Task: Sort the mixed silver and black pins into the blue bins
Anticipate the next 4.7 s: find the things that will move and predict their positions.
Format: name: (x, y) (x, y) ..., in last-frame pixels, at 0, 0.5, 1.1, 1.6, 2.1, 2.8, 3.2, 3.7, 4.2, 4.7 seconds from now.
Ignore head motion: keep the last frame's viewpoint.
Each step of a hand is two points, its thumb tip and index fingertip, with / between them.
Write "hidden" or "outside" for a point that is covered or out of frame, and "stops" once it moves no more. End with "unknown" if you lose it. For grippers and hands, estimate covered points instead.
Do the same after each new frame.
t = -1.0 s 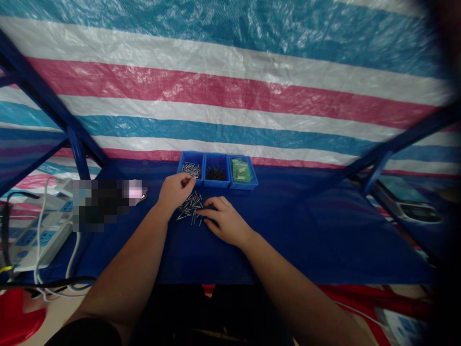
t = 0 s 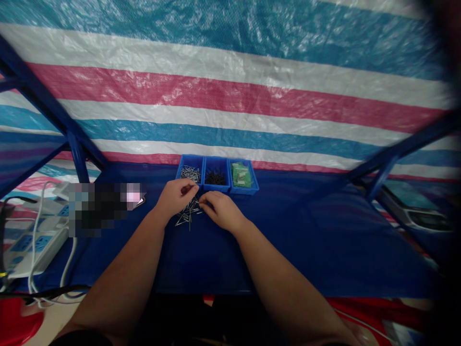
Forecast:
silver pin: (197, 201) (207, 195) (189, 181) hidden hidden hidden hidden hidden hidden hidden
silver pin: hidden (203, 211) (201, 212) (206, 195) (189, 181) hidden hidden hidden hidden hidden
silver pin: hidden hidden hidden hidden hidden (205, 198) (203, 198) (186, 177) hidden hidden
silver pin: hidden hidden hidden hidden hidden hidden (207, 198) (207, 193) (206, 194) (199, 178)
left hand: (198, 188)/(198, 190) (204, 197)/(206, 197) (194, 184)/(192, 184) (203, 197)/(200, 201) (191, 182)/(189, 184) (202, 199)/(203, 198) (200, 200)/(204, 198) (189, 179)/(186, 171) (201, 198)/(204, 197) (193, 183)/(194, 185)
right hand: (202, 205)/(200, 205) (209, 195)/(209, 194) (206, 211)/(205, 212) (211, 196)/(208, 197) (205, 206)/(202, 197) (209, 204)/(207, 205) (212, 201)/(210, 201) (212, 197)/(212, 196) (212, 196)/(211, 195) (207, 200)/(207, 192)

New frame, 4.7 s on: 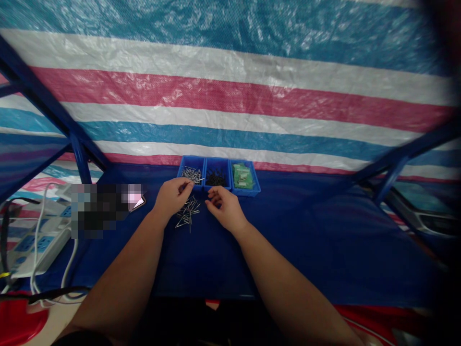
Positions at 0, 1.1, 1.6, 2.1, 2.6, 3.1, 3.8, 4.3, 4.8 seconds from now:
silver pin: hidden (205, 198) (186, 180) hidden hidden hidden hidden hidden hidden
silver pin: hidden hidden hidden (201, 199) (196, 183) hidden hidden hidden hidden
silver pin: hidden hidden hidden hidden hidden (197, 210) (203, 201) (199, 195) hidden
left hand: (193, 184)/(194, 187) (201, 200)/(202, 200) (190, 183)/(188, 176) (196, 192)/(198, 190) (193, 184)/(194, 184) (192, 188)/(194, 185) (200, 200)/(203, 200) (197, 197)/(202, 196) (192, 184)/(194, 179)
right hand: (208, 202)/(207, 194) (210, 198)/(206, 198) (206, 205)/(204, 199) (209, 200)/(208, 201) (208, 201)/(208, 195) (200, 211)/(200, 210) (207, 203)/(206, 205) stops

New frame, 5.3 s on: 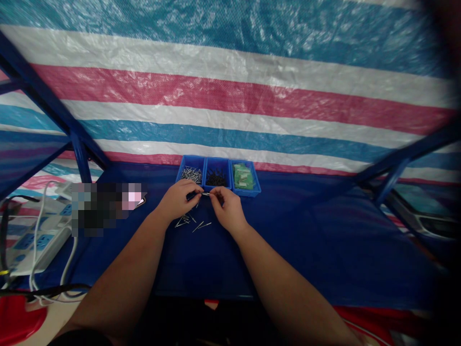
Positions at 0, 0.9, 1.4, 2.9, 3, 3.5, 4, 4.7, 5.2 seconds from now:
silver pin: (206, 225) (206, 225) (206, 225) (201, 222) (200, 215) (205, 196) (187, 179) hidden hidden
silver pin: (197, 227) (197, 227) (197, 227) (197, 227) (197, 227) (197, 227) (197, 227) (205, 213) (206, 197)
left hand: (200, 194)/(204, 193) (201, 194)/(204, 195) (201, 192)/(204, 192) (194, 185)/(192, 187) (196, 186)/(195, 190) (201, 195)/(199, 204) (190, 179)/(188, 182) (200, 193)/(198, 198) (202, 199)/(204, 199)
right hand: (212, 195)/(210, 196) (212, 194)/(212, 193) (210, 195)/(211, 192) (204, 222)/(202, 223) (204, 216)/(202, 217) (209, 199)/(208, 199) (203, 216)/(206, 211) (211, 214)/(204, 213) (210, 199)/(210, 195)

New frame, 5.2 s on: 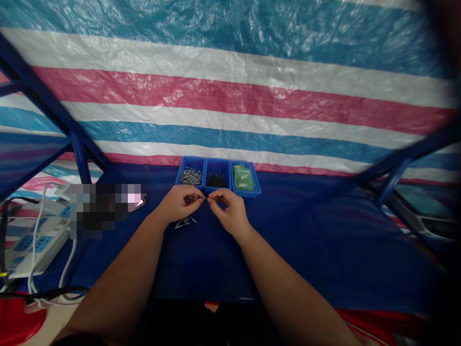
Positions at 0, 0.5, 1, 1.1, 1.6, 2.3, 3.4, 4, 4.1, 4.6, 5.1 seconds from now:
silver pin: (206, 198) (187, 182) hidden hidden hidden hidden hidden hidden hidden hidden hidden
silver pin: (193, 220) (194, 221) (204, 195) (206, 194) (207, 189) hidden hidden hidden hidden hidden hidden
silver pin: hidden hidden hidden hidden hidden (199, 208) (203, 196) (187, 180) (186, 180) hidden hidden
silver pin: hidden hidden hidden hidden hidden hidden hidden hidden hidden (196, 207) (202, 197)
left hand: (202, 201)/(204, 200) (188, 183)/(188, 182) (197, 196)/(199, 197) (199, 198)/(201, 198) (199, 190)/(200, 191) (193, 188)/(194, 187) (201, 199)/(202, 201) (190, 181)/(188, 185) (188, 181)/(186, 185) (194, 189)/(193, 191) (199, 196)/(200, 199)
right hand: (209, 200)/(210, 196) (197, 224)/(192, 219) (212, 203)/(212, 202) (214, 201)/(214, 201) (213, 200)/(212, 194) (203, 211)/(198, 207) (210, 197)/(207, 199) (206, 205)/(202, 200) (201, 210)/(196, 202) (200, 207)/(199, 208) (208, 199)/(205, 200)

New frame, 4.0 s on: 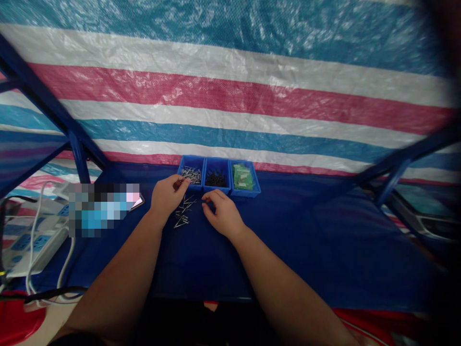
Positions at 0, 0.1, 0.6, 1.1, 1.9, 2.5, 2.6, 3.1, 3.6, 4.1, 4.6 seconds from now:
silver pin: hidden hidden (196, 206) (202, 196) (186, 181) hidden hidden hidden hidden hidden hidden
silver pin: hidden hidden hidden hidden (192, 208) (195, 200) (198, 197) (183, 177) hidden hidden hidden
silver pin: hidden hidden hidden hidden hidden hidden hidden (192, 205) (194, 205) (196, 201) (201, 193)
left hand: (190, 181)/(187, 184) (188, 180)/(186, 184) (193, 188)/(192, 190) (199, 195)/(200, 198) (187, 183)/(187, 183) (193, 190)/(196, 187) (195, 192)/(198, 190) (186, 178)/(188, 176) (187, 180)/(187, 180) (196, 192)/(197, 192) (197, 194)/(200, 193)
right hand: (205, 204)/(202, 199) (201, 210)/(195, 201) (200, 206)/(198, 207) (208, 198)/(204, 200) (197, 213)/(191, 211) (204, 204)/(202, 203) (206, 201)/(205, 202) (202, 204)/(199, 202) (199, 207)/(193, 202) (201, 202)/(198, 203) (206, 197)/(203, 192)

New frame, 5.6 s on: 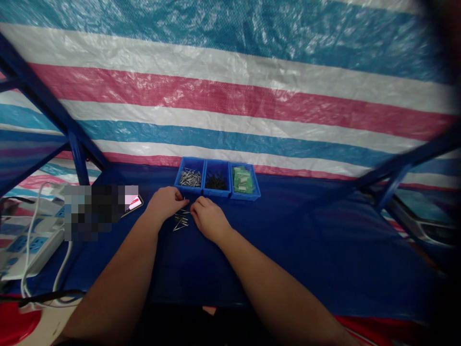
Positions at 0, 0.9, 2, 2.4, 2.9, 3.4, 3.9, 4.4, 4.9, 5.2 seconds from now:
silver pin: hidden (188, 212) (188, 212) (188, 211) (196, 202) (198, 187) hidden hidden hidden hidden
silver pin: hidden hidden hidden hidden hidden hidden hidden (187, 215) (193, 205) (199, 198)
left hand: (187, 201)/(181, 203) (189, 182)/(186, 168) (191, 188)/(193, 185) (191, 185)/(193, 176) (195, 198)/(196, 198) (193, 186)/(193, 183) (177, 176)/(176, 174) (184, 183)/(183, 181) (191, 193)/(192, 190) (194, 200)/(196, 199)
right hand: (193, 211)/(192, 212) (195, 210)/(194, 212) (202, 203)/(203, 196) (193, 217)/(191, 211) (201, 203)/(198, 204) (206, 201)/(207, 191) (195, 217)/(190, 209) (192, 216)/(189, 217) (200, 207)/(197, 207) (206, 200)/(202, 201)

